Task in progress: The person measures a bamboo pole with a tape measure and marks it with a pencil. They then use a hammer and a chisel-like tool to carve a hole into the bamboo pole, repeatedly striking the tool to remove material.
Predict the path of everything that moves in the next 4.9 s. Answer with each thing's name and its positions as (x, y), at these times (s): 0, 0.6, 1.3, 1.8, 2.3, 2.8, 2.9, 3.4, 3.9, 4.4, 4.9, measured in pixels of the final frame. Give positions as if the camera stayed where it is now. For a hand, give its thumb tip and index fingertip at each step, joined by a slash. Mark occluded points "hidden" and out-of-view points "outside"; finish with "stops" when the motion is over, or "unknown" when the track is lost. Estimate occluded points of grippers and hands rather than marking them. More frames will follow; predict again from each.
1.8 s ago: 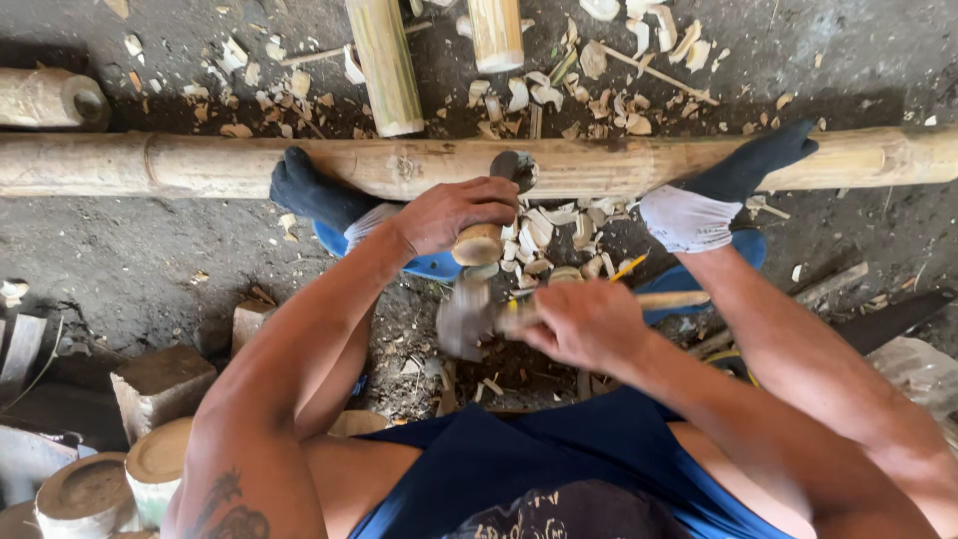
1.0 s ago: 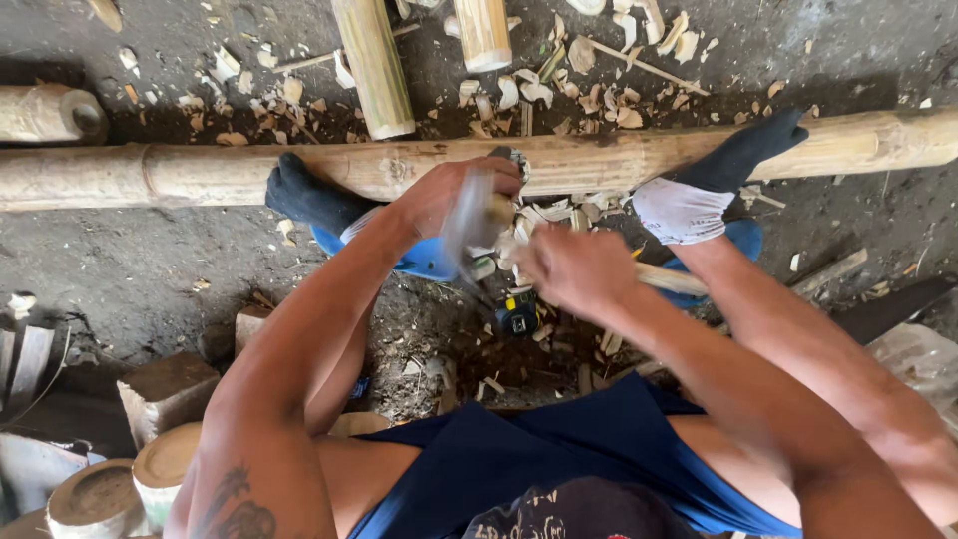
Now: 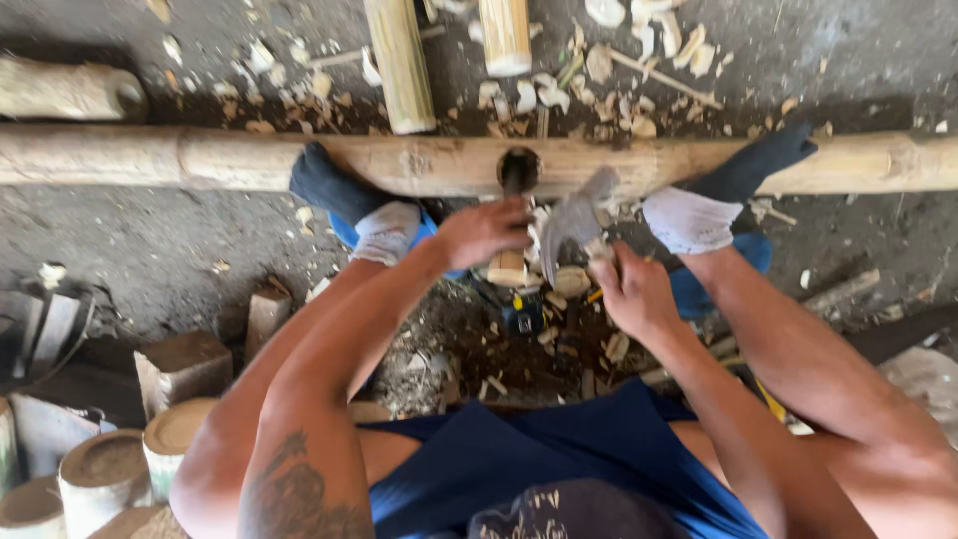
claw hammer with wooden handle: (593, 247) (595, 293) (570, 230) (601, 196) (556, 150) (619, 238) (612, 248) (594, 273) (564, 301) (561, 306) (568, 281)
wooden-handled chisel: (512, 232) (521, 213) (523, 173) (515, 214) (511, 186) (524, 216) (526, 219) (521, 224) (512, 214) (514, 211) (521, 207)
left hand: (508, 233)/(536, 227) (523, 226)/(545, 217) (521, 197)/(552, 178) (510, 219)/(535, 216) (528, 185)/(545, 163) (520, 234)/(542, 215) (520, 238)/(539, 216) (521, 236)/(535, 216) (515, 239)/(526, 214) (517, 235)/(528, 213) (522, 231)/(533, 210)
right hand: (594, 257)/(609, 253) (590, 307)/(608, 301) (574, 247)/(587, 243) (601, 218)/(617, 224) (562, 171)/(580, 191) (617, 255)/(626, 264) (611, 263)/(623, 272) (590, 284)/(606, 282) (555, 318)/(583, 301) (552, 324)/(586, 307) (553, 304)/(580, 299)

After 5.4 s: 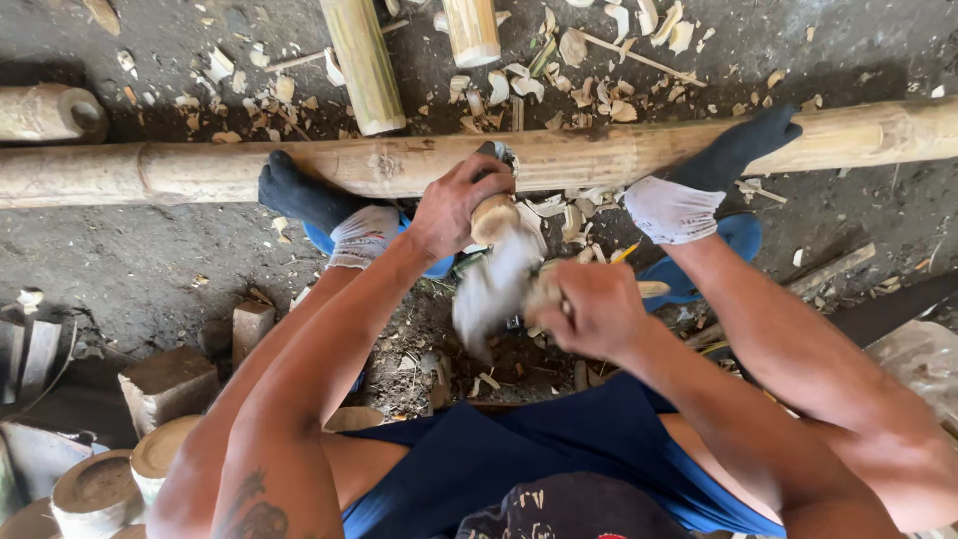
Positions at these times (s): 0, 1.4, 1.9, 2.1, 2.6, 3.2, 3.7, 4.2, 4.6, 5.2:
claw hammer with wooden handle: (536, 293) (561, 180) (576, 156) (579, 193) (543, 233) (545, 244) (545, 244) (571, 244) (572, 253) (705, 206)
wooden-handled chisel: (493, 199) (489, 156) (513, 235) (521, 292) (515, 272) stops
short green bamboo tube: (358, 46) (358, 46) (358, 46) (358, 46) (358, 46) (388, 27) (443, 133) (443, 133) (454, 132) (530, 145)
left hand: (487, 210)/(513, 185) (504, 180)/(514, 138) (512, 270)/(548, 250) (514, 284)/(549, 274) (446, 194)/(444, 195) (445, 78)/(368, 61) (439, 118)/(389, 111) (503, 159)/(409, 92) (513, 161)/(425, 88) (560, 185)/(477, 80)
right hand: (526, 293)/(548, 288) (549, 204)/(561, 188) (583, 188)/(584, 189) (579, 217)/(592, 220) (542, 240)/(560, 248) (517, 159)/(509, 162) (529, 268)/(539, 207) (564, 272)/(576, 233) (595, 278)/(600, 262) (689, 251)/(703, 246)

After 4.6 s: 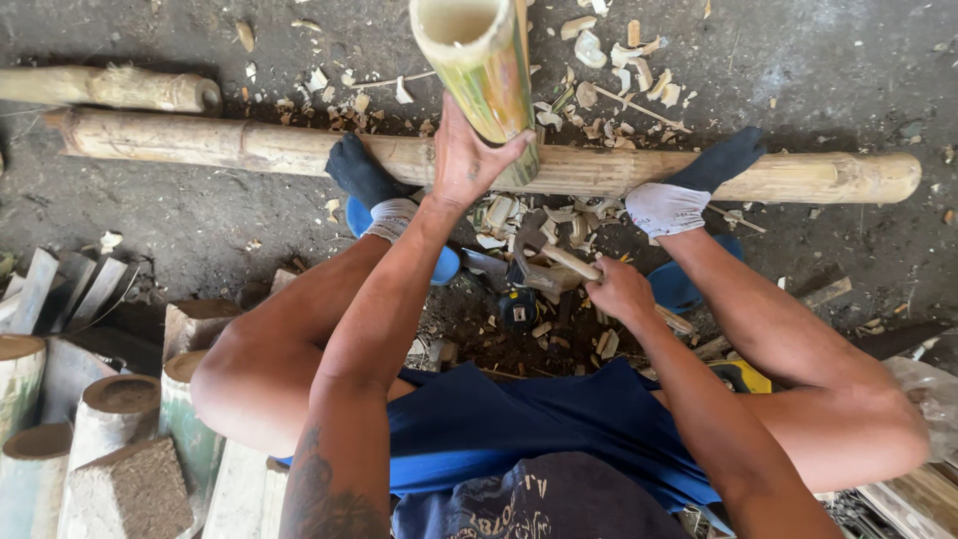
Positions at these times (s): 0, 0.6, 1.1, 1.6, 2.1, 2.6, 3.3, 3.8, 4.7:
claw hammer with wooden handle: (572, 264) (668, 166) (690, 160) (624, 109) (734, 116) (648, 102) (731, 53) (667, 90) (577, 256)
short green bamboo tube: (491, 102) (543, 109) (519, 93) (536, 94) (559, 108) (533, 107) (543, 108) (535, 103) (526, 155)
left hand: (529, 136)/(474, 78) (563, 154)/(511, 70) (548, 135)/(492, 57) (584, 144)/(527, 29) (610, 120)/(541, 19) (593, 119)/(516, 15) (588, 118)/(520, 17) (584, 114)/(516, 18) (557, 314)/(549, 230)
right hand: (591, 284)/(596, 272) (657, 198)/(667, 195) (685, 199)/(704, 164) (679, 169)/(684, 147) (744, 170)/(759, 127) (701, 163)/(714, 129) (730, 147)/(752, 99) (698, 150)/(704, 123) (582, 267)/(588, 253)

